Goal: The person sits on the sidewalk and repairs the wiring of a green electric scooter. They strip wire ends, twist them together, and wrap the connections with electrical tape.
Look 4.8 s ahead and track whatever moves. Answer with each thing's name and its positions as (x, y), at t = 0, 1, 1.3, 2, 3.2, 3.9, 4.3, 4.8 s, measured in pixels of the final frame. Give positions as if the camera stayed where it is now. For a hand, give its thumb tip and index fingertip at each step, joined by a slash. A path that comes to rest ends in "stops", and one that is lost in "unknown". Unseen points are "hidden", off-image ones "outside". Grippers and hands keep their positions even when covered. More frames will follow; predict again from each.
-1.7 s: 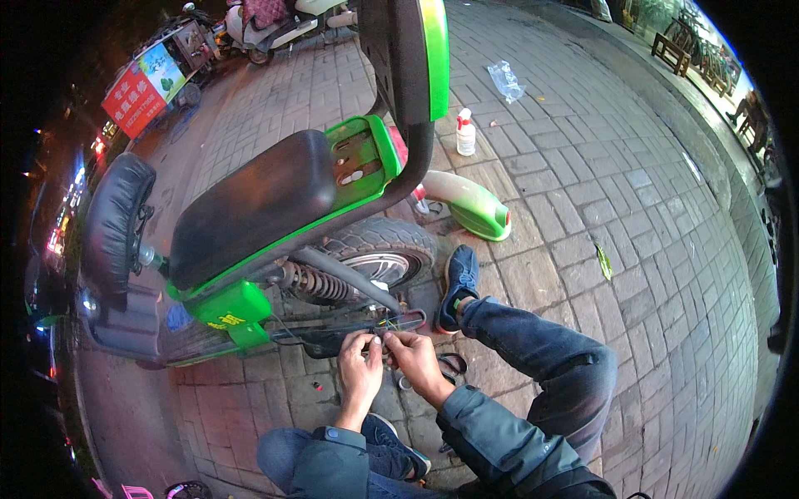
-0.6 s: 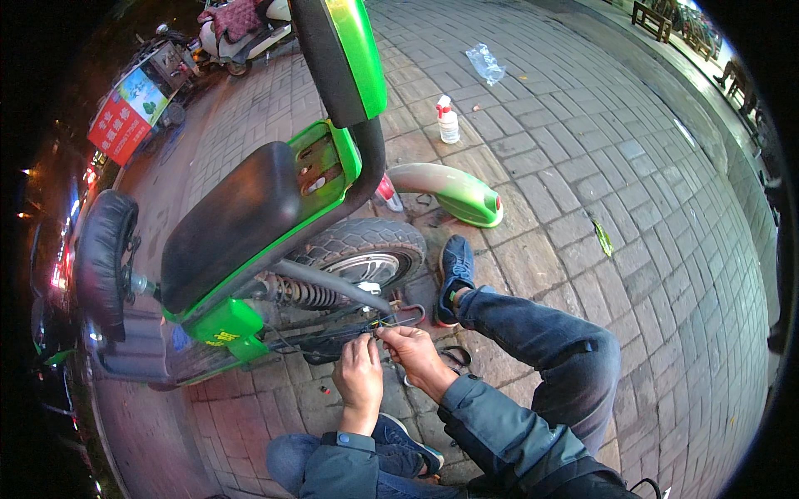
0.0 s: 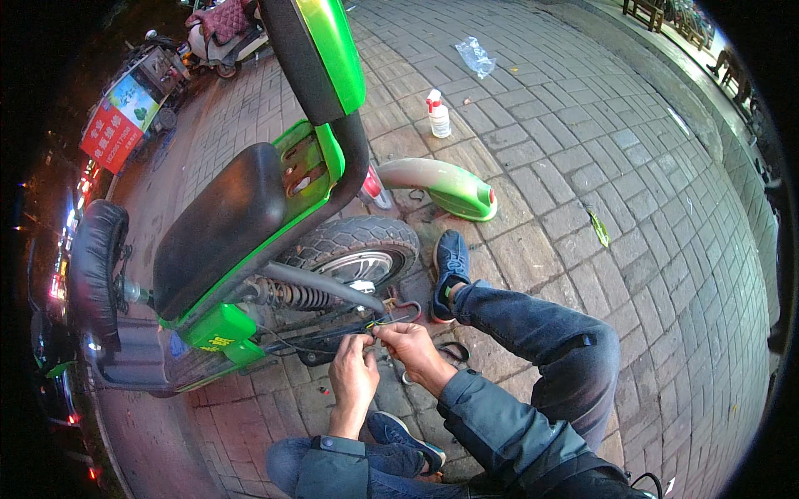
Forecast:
short strip of black electrical tape: (589, 339) (589, 339) (589, 339) (589, 339) (589, 339) (589, 339) (589, 339) (582, 369)
left hand: (370, 350)/(368, 343) (363, 340)/(359, 338) (368, 343)/(363, 339) (369, 348)/(365, 344) (368, 346)/(363, 344) (447, 370)/(442, 363) (515, 355)/(516, 365) (532, 378)/(519, 358)
right hand: (375, 328)/(373, 336) (373, 329)/(372, 338) (372, 330)/(371, 339) (371, 331)/(372, 340) (371, 330)/(372, 339) (385, 353)/(371, 362) (372, 365)/(366, 372) (364, 371)/(360, 376)

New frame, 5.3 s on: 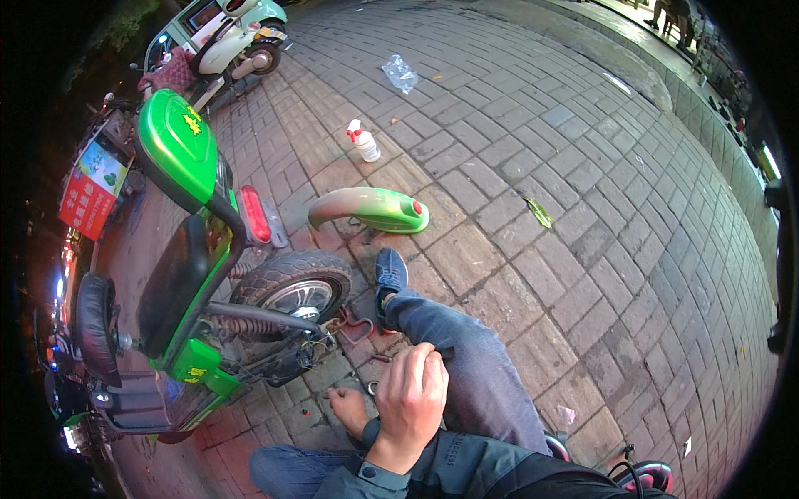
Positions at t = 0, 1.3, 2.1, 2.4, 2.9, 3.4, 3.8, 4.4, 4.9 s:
bundle of thin colored scooter wires: (307, 353) (325, 351) (322, 348) (321, 350) stops
left hand: (438, 359)/(434, 354) (311, 370)/(307, 365) (312, 362)/(311, 348) (311, 361)/(310, 351) (314, 364)/(310, 362) (315, 368)/(311, 364) (319, 371)/(315, 368) (324, 372)/(317, 366) (317, 367)/(316, 366)
right hand: (328, 391)/(327, 395) (338, 359)/(342, 362) (323, 358)/(324, 356) (323, 362)/(323, 359) (323, 362)/(323, 359) (325, 366)/(327, 364) (325, 364)/(330, 368) (324, 359)/(330, 368) (323, 357)/(320, 359)

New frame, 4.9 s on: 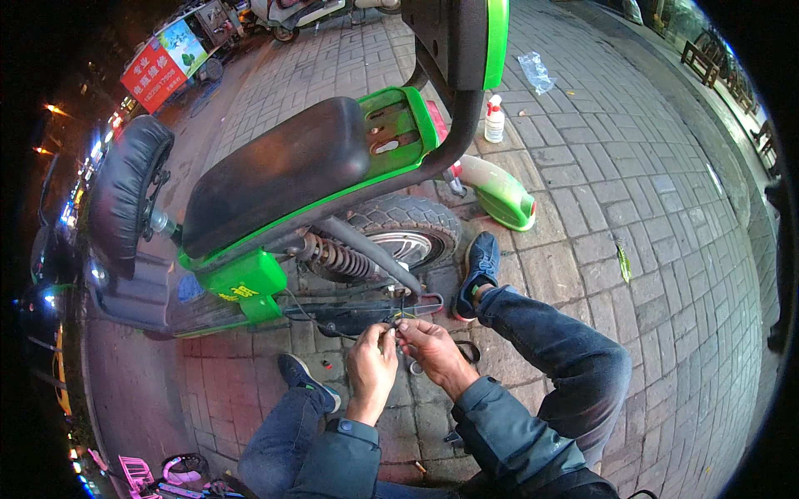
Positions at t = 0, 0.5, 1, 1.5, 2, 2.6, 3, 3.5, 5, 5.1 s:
right hand: (403, 323)/(396, 324) (404, 323)/(401, 325) (412, 322)/(406, 321) (413, 317)/(406, 323) (409, 321)/(407, 327) (402, 333)/(403, 335) (402, 332)/(402, 337) (401, 331)/(394, 330) (392, 331)/(394, 341) (393, 331)/(395, 341)

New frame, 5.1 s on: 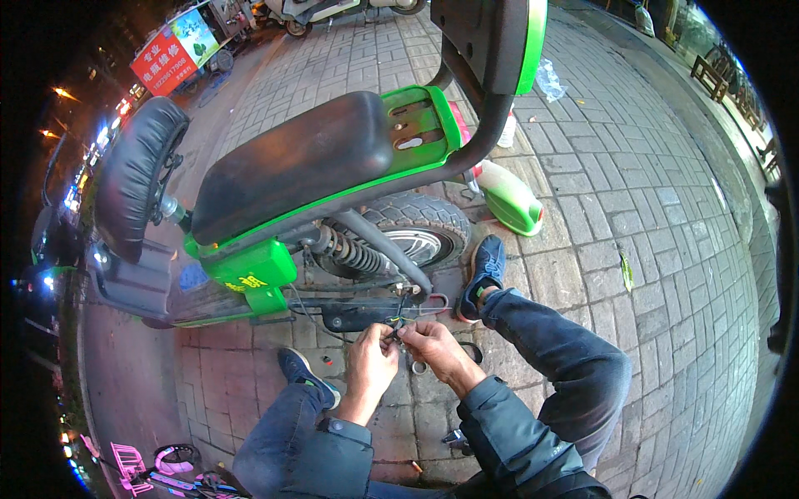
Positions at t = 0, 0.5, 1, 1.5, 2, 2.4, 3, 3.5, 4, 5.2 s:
left hand: (394, 341)/(389, 333) (388, 330)/(382, 332) (394, 336)/(393, 326) (395, 330)/(390, 328) (395, 331)/(392, 325) (396, 337)/(393, 334) (368, 325)/(367, 313) (381, 343)/(388, 332) (383, 343)/(389, 335) (392, 327)/(393, 323)
right hand: (400, 329)/(401, 339) (400, 324)/(393, 330) (401, 318)/(398, 326) (405, 318)/(401, 326) (405, 318)/(403, 326) (405, 321)/(406, 332) (398, 321)/(396, 323) (426, 313)/(412, 320) (396, 347)/(401, 341) (402, 328)/(403, 325)

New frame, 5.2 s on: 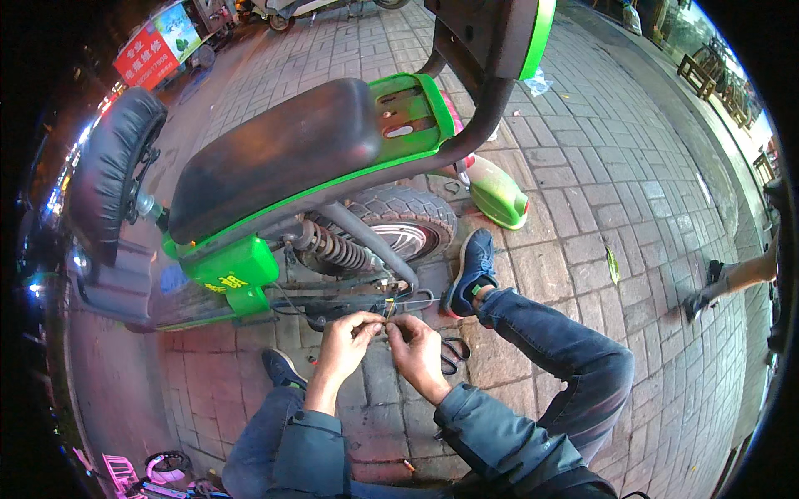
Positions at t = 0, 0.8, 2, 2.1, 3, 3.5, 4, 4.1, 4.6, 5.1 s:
bundle of thin colored scooter wires: (386, 314) (396, 307) (399, 305) (400, 305) (401, 308) (400, 308) (398, 307) (397, 306) (377, 296) (378, 298)
left hand: (378, 326)/(379, 321) (388, 314)/(386, 310) (393, 321)/(395, 311) (392, 320)/(396, 311) (391, 320)/(395, 312) (392, 321)/(394, 314) (388, 322)/(391, 314) (385, 324)/(388, 314) (367, 314)/(370, 308) (380, 312)/(377, 306)
right hand: (389, 326)/(390, 323) (400, 315)/(397, 321) (404, 326)/(407, 317) (403, 321)/(406, 317) (404, 320)/(405, 318) (407, 313)/(401, 321) (404, 309)/(395, 321) (402, 310)/(398, 322) (678, 361)/(676, 370) (580, 369)/(583, 382)

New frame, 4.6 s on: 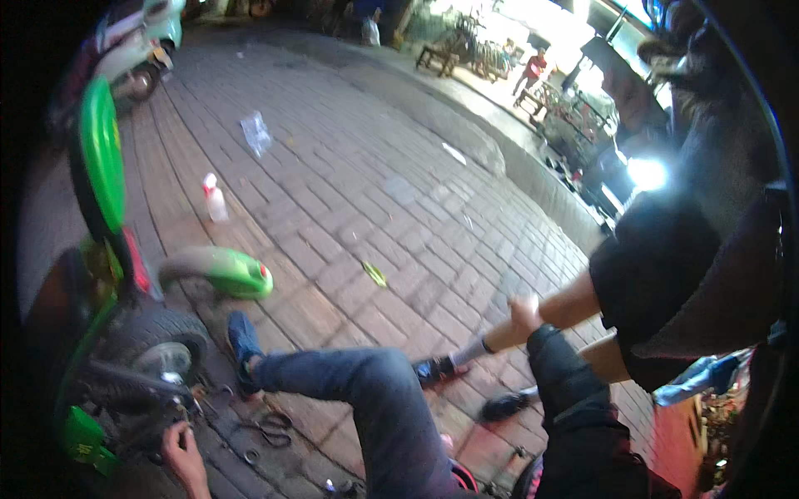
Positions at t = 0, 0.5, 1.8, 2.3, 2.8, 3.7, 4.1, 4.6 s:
bundle of thin colored scooter wires: (182, 414) (181, 416) (198, 420) (195, 417) (194, 421) (191, 422) (199, 418) (199, 415)
right hand: (468, 317)/(472, 325) (359, 388)/(372, 395) (214, 436)/(202, 424) (214, 434)/(203, 419) (196, 423)/(197, 434) (211, 436)/(201, 424) (212, 417)/(211, 427) (207, 422)/(210, 426)

